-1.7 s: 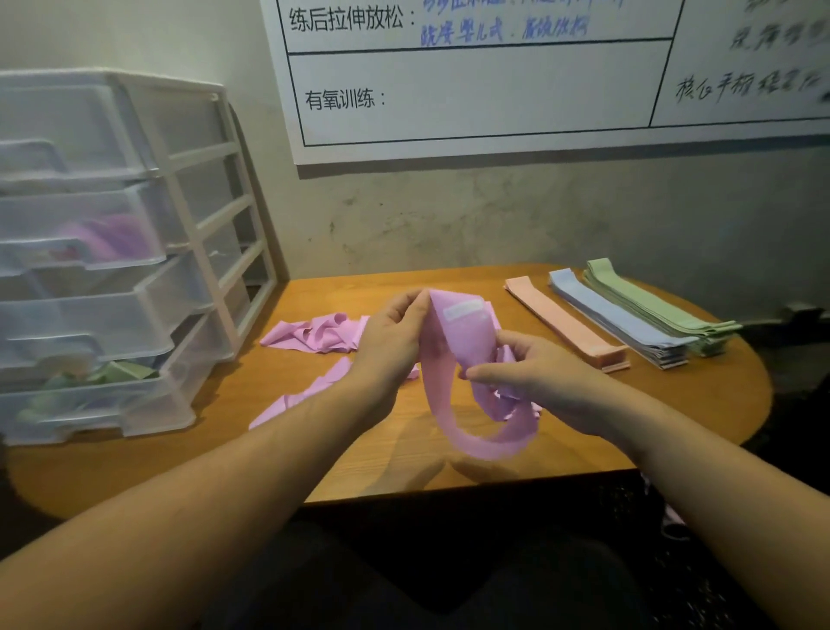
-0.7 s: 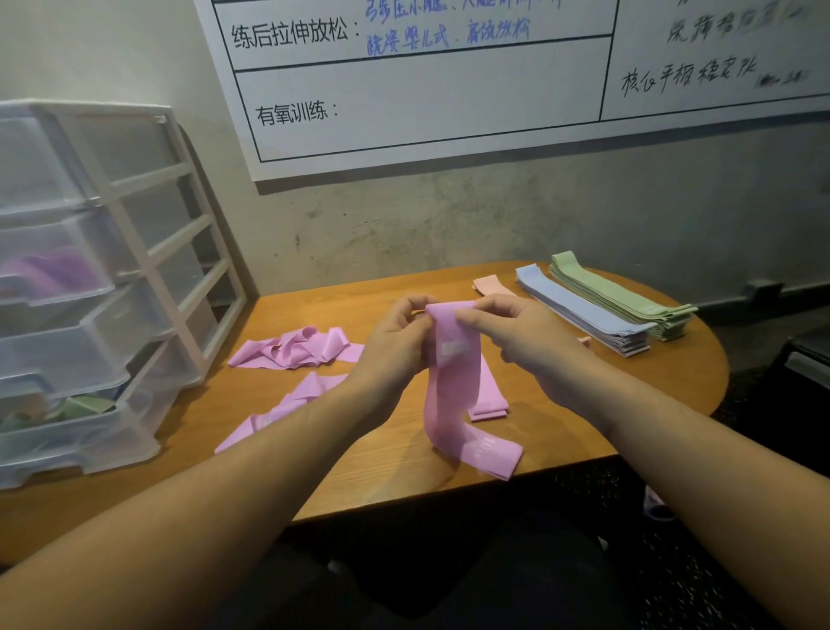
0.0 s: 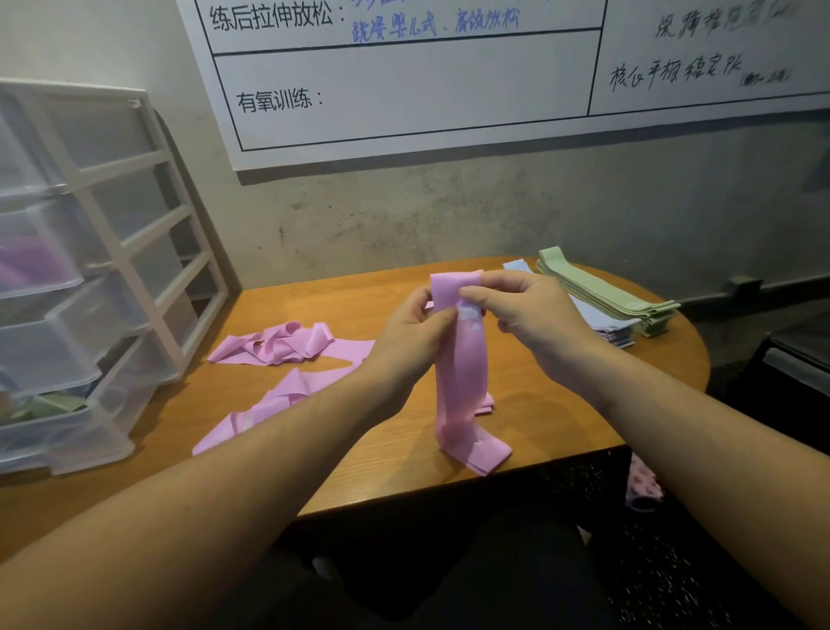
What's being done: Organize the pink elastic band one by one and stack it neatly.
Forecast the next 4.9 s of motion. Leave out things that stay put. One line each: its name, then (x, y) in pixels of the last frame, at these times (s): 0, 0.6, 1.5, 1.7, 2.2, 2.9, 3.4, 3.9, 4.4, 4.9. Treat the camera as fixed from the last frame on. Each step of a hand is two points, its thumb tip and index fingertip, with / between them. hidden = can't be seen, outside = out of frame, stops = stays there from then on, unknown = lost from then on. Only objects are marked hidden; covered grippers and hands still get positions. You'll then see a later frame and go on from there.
pink elastic band: (462, 374) (474, 337) (451, 350) (453, 357) (457, 354) (434, 341) stops
pink elastic band: (301, 383) (301, 383) (301, 383) (301, 383) (301, 383) (301, 383) (301, 383) (317, 377) (343, 387) (347, 382)
left hand: (457, 307)/(463, 290) (441, 277)/(447, 257) (428, 297)/(430, 289) (425, 307)/(425, 293) (414, 304)/(418, 290) (313, 352)/(323, 344) (256, 381)/(269, 362) (291, 391)/(293, 371) (296, 408)/(303, 389) (286, 412)/(312, 396)
right hand: (464, 289)/(461, 284) (468, 339)/(466, 338) (461, 370)/(464, 353) (461, 371)/(465, 336) (463, 367)/(462, 350) (375, 365)/(364, 360) (282, 392)/(277, 360) (326, 359)/(326, 356) (330, 362)/(337, 375) (352, 366)/(351, 372)

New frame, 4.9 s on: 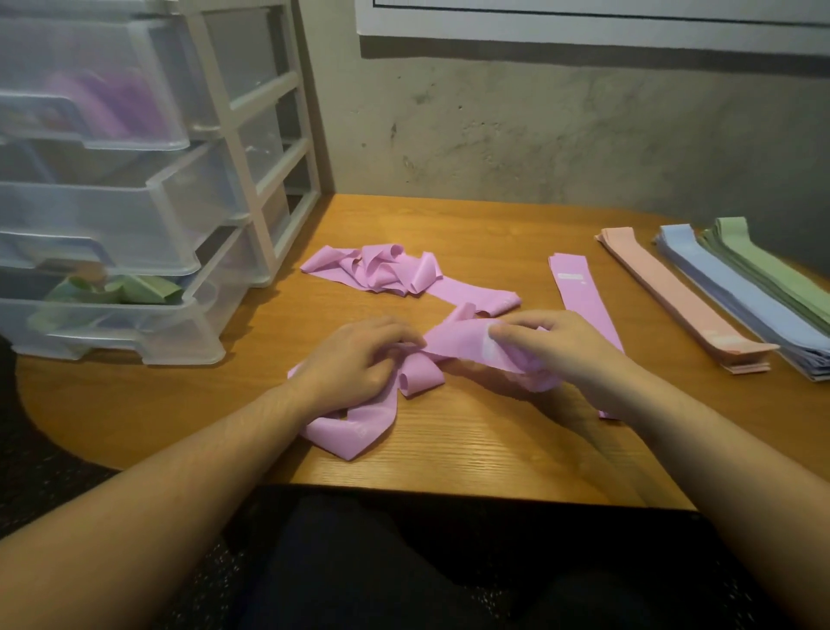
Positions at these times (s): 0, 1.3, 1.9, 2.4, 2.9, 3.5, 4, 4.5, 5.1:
pink elastic band: (477, 342) (556, 321) (574, 334) (633, 329) (652, 340) (618, 305) (584, 310) (570, 327) (579, 321)
left hand: (391, 354)/(423, 343) (557, 266)/(583, 260) (631, 212)/(682, 200) (735, 131)/(794, 168) (761, 216)/(798, 211) (619, 202)/(640, 191) (607, 221)/(592, 212) (560, 259)/(564, 238) (564, 253)/(570, 236)
right hand: (490, 324)/(485, 331) (600, 285)/(567, 249) (721, 229)/(736, 220) outside/(827, 156) (815, 200)/(812, 225) (664, 339)/(655, 333) (625, 352)/(630, 315) (631, 369)/(621, 360) (639, 378)/(632, 374)

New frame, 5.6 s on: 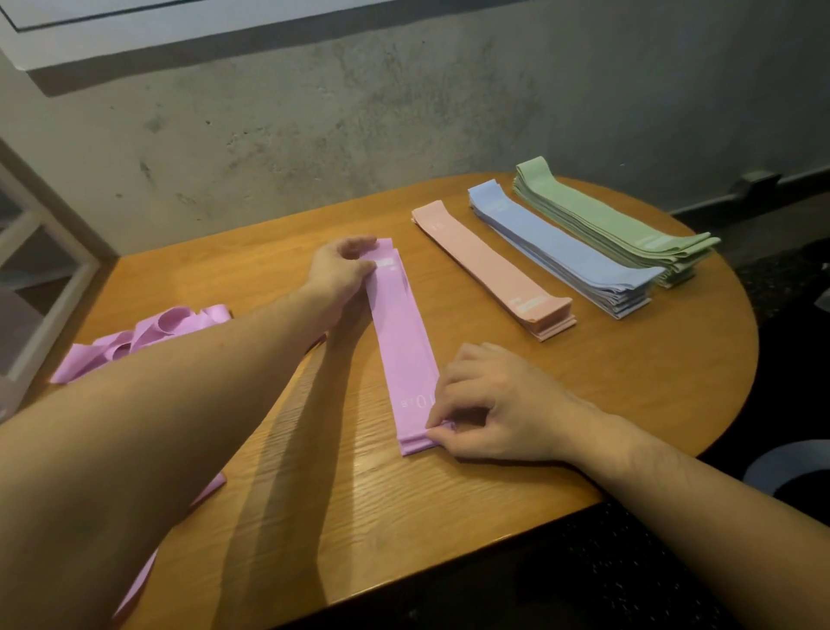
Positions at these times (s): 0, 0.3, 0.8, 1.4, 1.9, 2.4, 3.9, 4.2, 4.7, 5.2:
pink elastic band: (140, 582) (140, 582) (140, 582) (140, 582) (140, 582) (73, 543) (112, 460) (113, 469) (44, 536) outside
left hand: (368, 264)/(374, 241) (369, 267)/(376, 244) (366, 263)/(371, 254) (237, 354)/(254, 333) (169, 387)/(175, 369) (178, 383)/(196, 390) (166, 368)/(172, 372) (139, 377)/(151, 384) (133, 422)/(162, 405) (73, 418)/(88, 385)
right hand: (426, 431)/(428, 428) (421, 441)/(430, 427) (417, 419)/(406, 407) (373, 359)/(358, 348) (192, 411)/(186, 405) (220, 403)/(214, 416) (219, 406)/(222, 358) (234, 400)/(221, 364) (261, 361)/(240, 334) (135, 431)/(151, 406)

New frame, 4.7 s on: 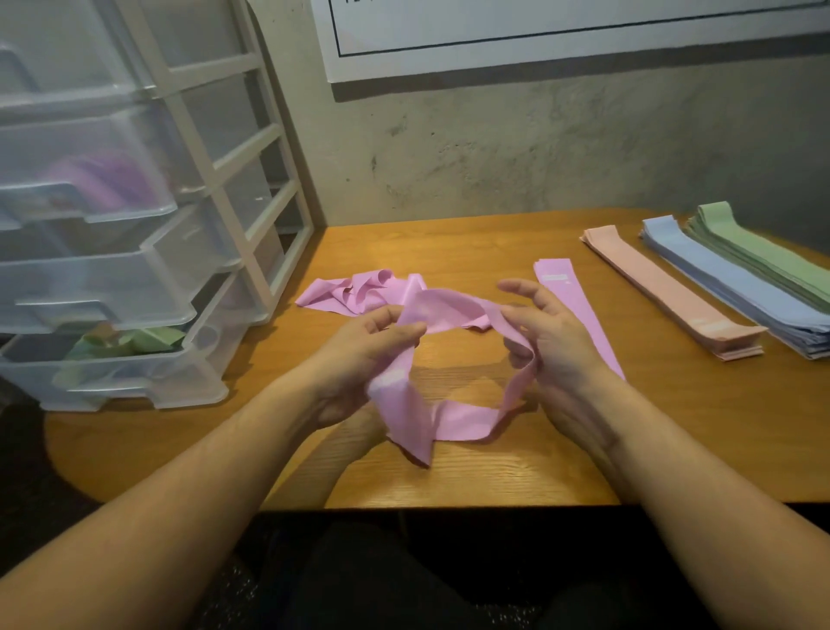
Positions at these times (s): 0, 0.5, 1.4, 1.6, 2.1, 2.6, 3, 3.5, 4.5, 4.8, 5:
pink elastic band: (415, 370) (452, 374) (474, 431) (441, 392) (476, 384) (567, 349) (549, 393) (529, 330) (486, 323) (518, 321) (560, 327)
left hand: (427, 327)/(434, 324) (458, 299)/(472, 281) (475, 287)/(495, 322) (478, 252)/(502, 289) (494, 229)/(516, 290) (618, 202)/(637, 181) (662, 252)/(707, 232) (519, 193)/(530, 188) (415, 239)/(417, 220) (484, 217)/(485, 208) (553, 205)/(563, 203)
right hand: (500, 312)/(493, 288) (465, 324)/(454, 316) (502, 336)/(500, 313) (533, 286)/(531, 315) (530, 285)/(533, 288) (632, 177)/(633, 184) (654, 203)/(640, 216) (552, 413)/(565, 364) (632, 393)/(643, 365) (613, 431)/(625, 350) (632, 422)/(635, 346)

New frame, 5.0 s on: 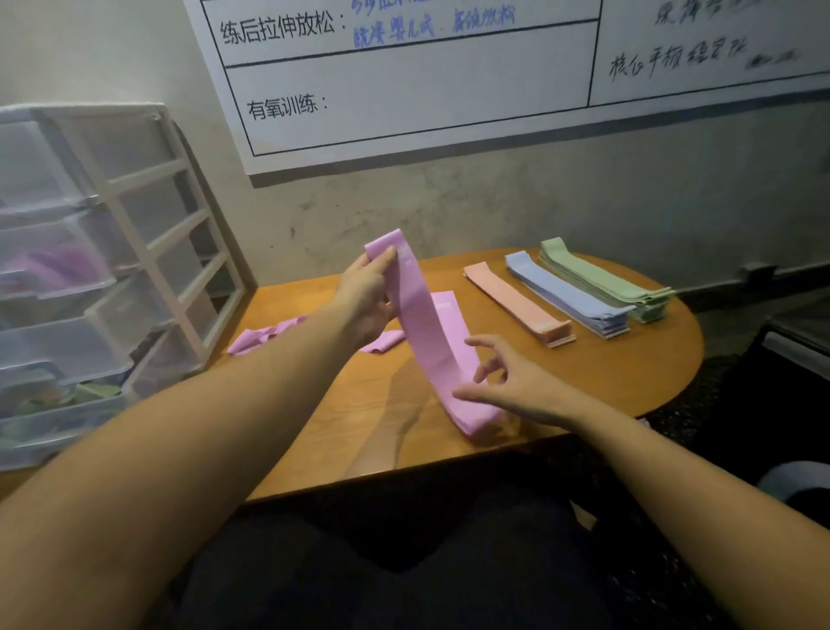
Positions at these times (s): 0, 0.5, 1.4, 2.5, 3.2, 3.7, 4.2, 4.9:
pink elastic band: (428, 338) (453, 327) (450, 364) (453, 359) (464, 335) stops
pink elastic band: (294, 333) (294, 333) (294, 333) (294, 333) (294, 333) (294, 333) (293, 335) (320, 351)
left hand: (394, 251)/(400, 249) (434, 250)/(440, 248) (436, 297)/(436, 285) (419, 301)/(426, 296) (297, 360)/(296, 340) (281, 360)/(274, 336) (281, 358)/(271, 325) (305, 364)/(300, 329)
right hand: (453, 387)/(464, 340) (464, 346)/(465, 346) (464, 367)/(462, 358) (467, 354)/(467, 352) (375, 332)/(366, 328) (288, 338)/(278, 324) (293, 342)/(296, 342) (314, 359)/(310, 337)

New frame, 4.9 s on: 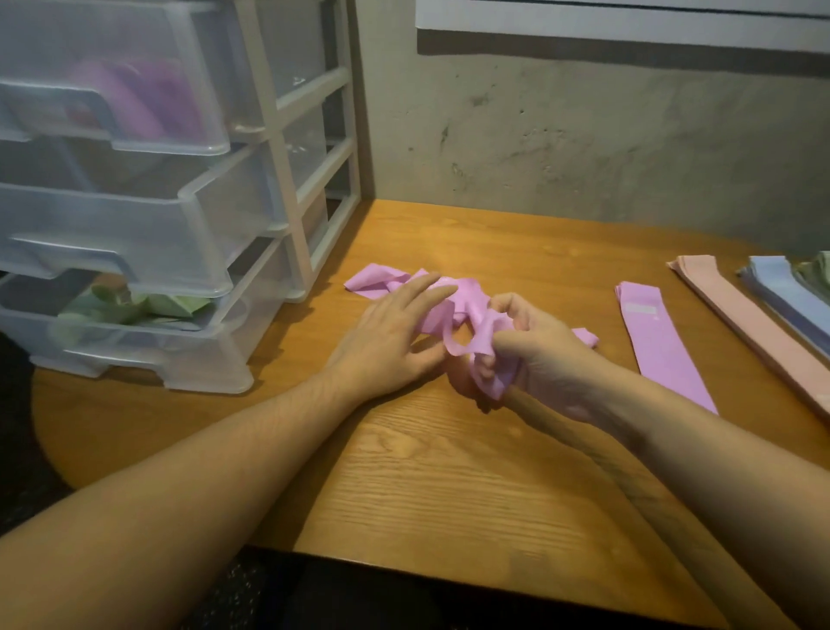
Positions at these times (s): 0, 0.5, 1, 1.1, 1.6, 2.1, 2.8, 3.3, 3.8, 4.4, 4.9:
pink elastic band: (480, 335) (487, 355) (506, 396) (512, 422) (536, 421) (638, 404) outside (775, 393) (689, 336) (650, 361) (645, 379)
left hand: (451, 344)/(455, 291) (434, 344)/(440, 335) (489, 406)/(481, 380) (495, 414)/(495, 389) (513, 400)/(535, 389) (622, 343)/(668, 329) outside outside (663, 235)/(681, 209) (640, 286)/(645, 267) (618, 284)/(621, 261)
right hand: (488, 358)/(482, 317) (506, 377)/(503, 370) (498, 343)/(503, 376) (488, 370)/(505, 399) (562, 395)/(561, 388) (737, 356)/(750, 351) outside outside (759, 406)/(746, 392) (702, 436)/(698, 424) (723, 460)/(707, 443)

